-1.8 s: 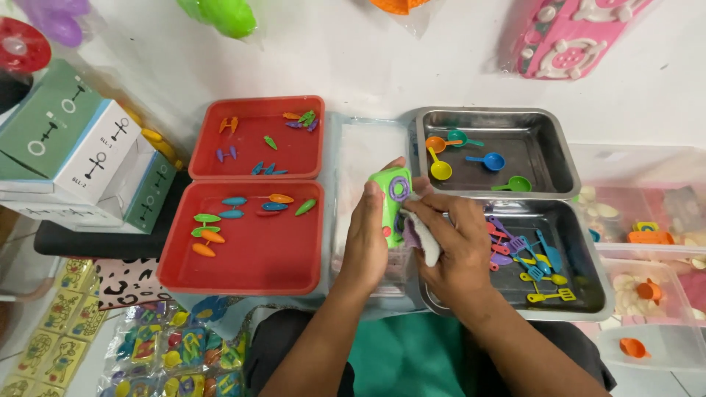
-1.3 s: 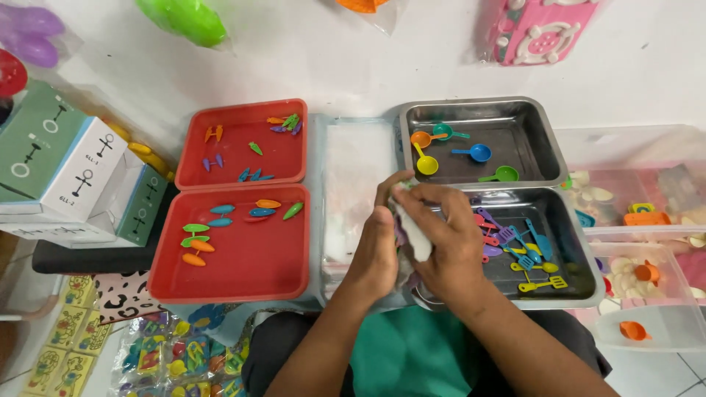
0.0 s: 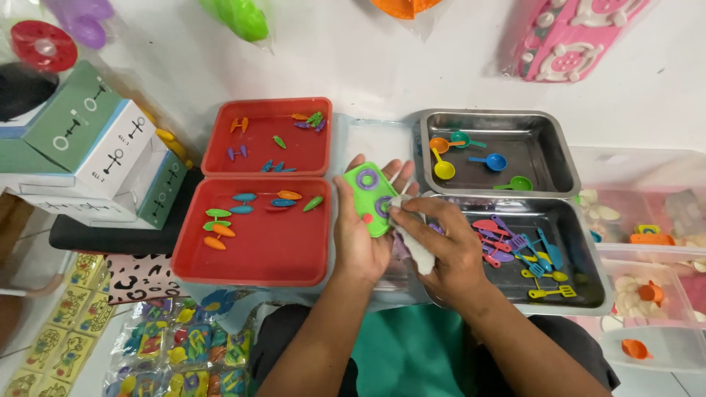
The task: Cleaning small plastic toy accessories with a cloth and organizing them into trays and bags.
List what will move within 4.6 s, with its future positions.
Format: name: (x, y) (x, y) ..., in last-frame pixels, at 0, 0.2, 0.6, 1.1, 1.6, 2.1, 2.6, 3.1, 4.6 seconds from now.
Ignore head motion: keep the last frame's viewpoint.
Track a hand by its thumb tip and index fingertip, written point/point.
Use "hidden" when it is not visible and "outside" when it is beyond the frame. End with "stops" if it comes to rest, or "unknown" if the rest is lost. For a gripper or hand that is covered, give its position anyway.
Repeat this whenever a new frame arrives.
green toy stove with purple burners: (373, 198) (393, 204) (421, 215) (394, 210) (370, 195) (408, 211) (410, 210) (400, 207) (409, 207)
white and purple cleaning cloth: (414, 245) (428, 236) (467, 192) (441, 219) (400, 232) (465, 210) (427, 222) (430, 227) (441, 225)
left hand: (333, 180)/(363, 158) (372, 181)/(393, 154) (438, 215)/(438, 188) (400, 192)/(408, 162) (332, 177)/(350, 158) (389, 187)/(413, 160) (400, 190)/(419, 155) (374, 183)/(407, 153) (381, 187)/(417, 156)
right hand: (404, 227)/(391, 210) (423, 218)/(410, 196) (457, 194)/(452, 182) (435, 215)/(421, 189) (400, 251)/(382, 226) (466, 199)/(464, 181) (427, 230)/(411, 206) (434, 226)/(417, 210) (440, 217)/(430, 207)

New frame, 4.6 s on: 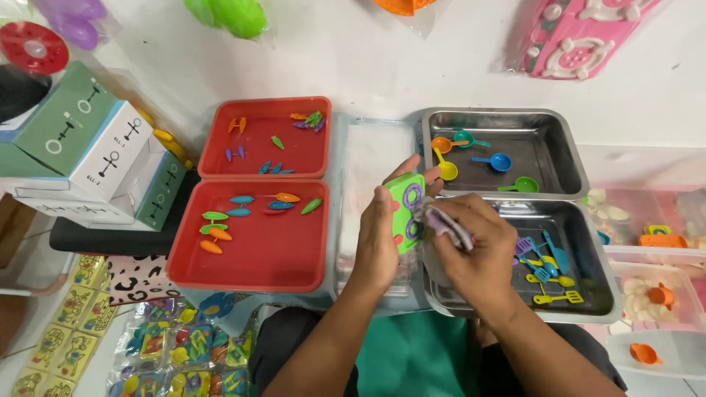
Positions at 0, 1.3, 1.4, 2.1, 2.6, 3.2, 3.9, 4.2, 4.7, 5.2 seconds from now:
green toy stove with purple burners: (407, 212) (407, 212) (401, 206) (412, 223) (369, 202) (390, 222) (403, 252) (402, 234) (369, 206) (420, 201)
white and purple cleaning cloth: (441, 229) (424, 232) (419, 239) (435, 232) (394, 244) (432, 237) (424, 237) (427, 224) (396, 223) (450, 240)
left hand: (378, 192)/(416, 158) (385, 188)/(420, 160) (372, 184)/(407, 155) (396, 200)/(436, 180) (315, 173)/(357, 151) (335, 173)/(394, 162) (395, 191)/(432, 226) (375, 180)/(412, 168) (326, 179)/(358, 175) (400, 206)/(400, 148)
right hand: (440, 221)/(430, 211) (420, 237)/(405, 218) (416, 239)/(401, 222) (433, 218)/(420, 200) (397, 259)/(373, 246) (422, 225)/(411, 213) (418, 229)/(402, 213) (423, 227)/(408, 206) (390, 260)/(374, 241) (449, 199)/(452, 187)

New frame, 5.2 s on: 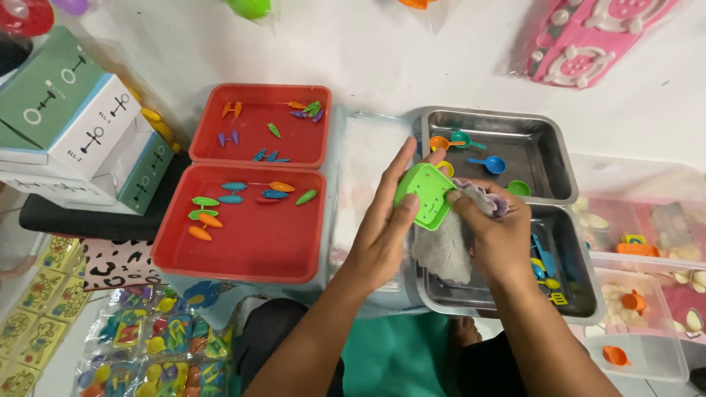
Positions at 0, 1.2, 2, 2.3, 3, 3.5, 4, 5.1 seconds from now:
green toy stove with purple burners: (427, 195) (398, 205) (410, 213) (413, 208) (420, 205) (416, 214) (435, 194) (423, 221)
white and purple cleaning cloth: (452, 236) (418, 230) (437, 241) (421, 239) (426, 257) (440, 242) (445, 262) (449, 230)
left hand: (412, 198)/(413, 139) (376, 175)/(415, 168) (387, 179)/(431, 171) (389, 183)/(427, 167) (406, 193)/(439, 176) (400, 190)/(437, 173) (432, 207)/(440, 161) (408, 190)/(441, 168)
right hand: (453, 195)/(457, 183) (413, 231)/(401, 221) (421, 227)/(415, 218) (411, 233)/(412, 223) (407, 247)/(413, 241) (435, 222)/(439, 224) (443, 211)/(451, 210) (443, 212)/(441, 217)

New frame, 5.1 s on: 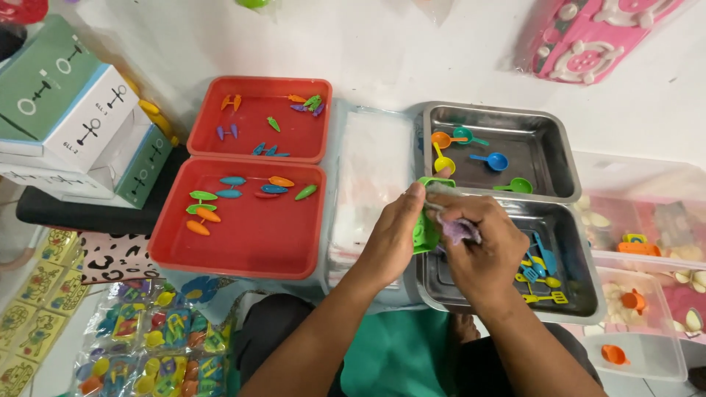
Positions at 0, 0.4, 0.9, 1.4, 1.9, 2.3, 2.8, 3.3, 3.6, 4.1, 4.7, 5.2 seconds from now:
green toy stove with purple burners: (427, 217) (425, 215) (433, 221) (406, 200) (412, 205) (398, 192) (392, 192) (399, 193) (406, 186) (404, 194) (421, 208) (417, 199)
white and purple cleaning cloth: (453, 227) (454, 226) (459, 222) (431, 238) (440, 232) (422, 248) (422, 242) (420, 243) (416, 274) (428, 238) (441, 233) (438, 234)
left hand: (413, 186)/(446, 164) (413, 188)/(445, 165) (427, 191)/(456, 188) (382, 178)/(427, 160) (399, 182)/(433, 159) (367, 176)/(410, 148) (357, 175)/(398, 141) (372, 181)/(406, 139) (393, 198)/(417, 143) (377, 176)/(411, 146) (401, 183)/(429, 160) (390, 180)/(421, 148)
right hand: (447, 209)/(445, 214) (445, 214)/(449, 218) (450, 206)/(447, 212) (422, 227)/(420, 225) (422, 220)/(427, 220) (405, 239)/(406, 237) (413, 226)/(414, 222) (406, 233)/(405, 229) (413, 226)/(420, 221) (426, 233)/(418, 228) (436, 212)/(428, 210) (422, 218)/(425, 218)

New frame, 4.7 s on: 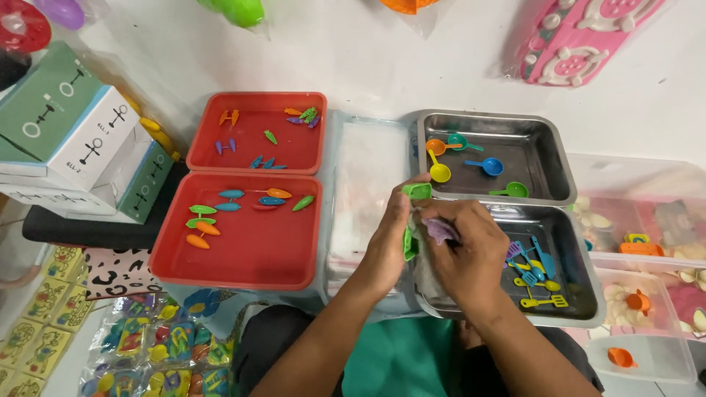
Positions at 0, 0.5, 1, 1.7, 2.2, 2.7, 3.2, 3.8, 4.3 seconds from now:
green toy stove with purple burners: (413, 218) (408, 210) (381, 201) (384, 203) (394, 208) (405, 214) (398, 211) (393, 205) (389, 204)
white and purple cleaning cloth: (432, 243) (428, 244) (409, 253) (411, 250) (430, 251) (425, 241) (437, 242) (439, 221) (407, 203)
left hand: (392, 195)/(420, 172) (380, 192)/(411, 161) (345, 191)/(375, 144) (349, 189)/(383, 146) (366, 191)/(400, 150) (389, 196)/(422, 164) (378, 187)/(410, 166) (407, 200)/(386, 177) (368, 188)/(402, 175)
right hand: (426, 222)/(418, 221) (413, 228)/(416, 229) (388, 251)/(392, 246) (401, 246)/(397, 241) (438, 229)/(430, 231) (424, 219)/(420, 226) (431, 221)/(430, 214) (470, 202)/(469, 188) (390, 239)/(402, 194)

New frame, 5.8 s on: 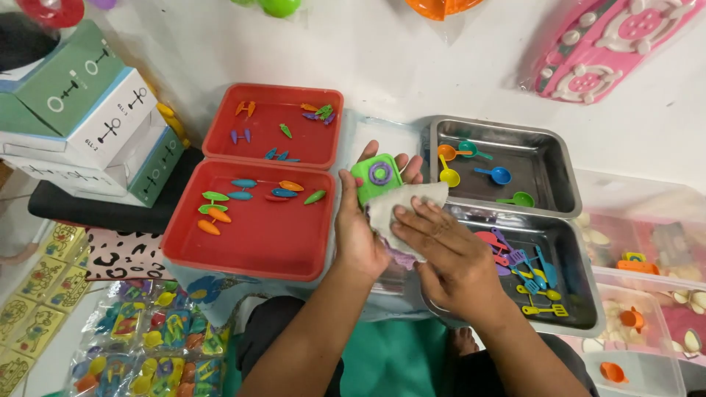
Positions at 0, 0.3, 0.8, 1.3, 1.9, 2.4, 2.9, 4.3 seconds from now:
green toy stove with purple burners: (381, 187) (374, 187) (408, 181) (405, 204) (436, 211) (449, 215) (451, 218) (443, 215)
white and purple cleaning cloth: (399, 216) (388, 220) (410, 212) (461, 208) (460, 261) (473, 264) (476, 258) (472, 268)
left hand: (337, 172)/(372, 147) (324, 178)/(364, 154) (353, 185)/(407, 158) (383, 182)/(403, 161) (434, 202)/(432, 184) (459, 219)/(448, 185) (462, 226)/(455, 197) (455, 218)/(443, 191)
right hand: (415, 247)/(392, 228) (397, 257)/(374, 238) (414, 238)/(392, 210) (484, 199)/(483, 183) (440, 222)/(451, 212) (461, 219)/(460, 218) (472, 222)/(482, 207) (454, 222)/(454, 214)

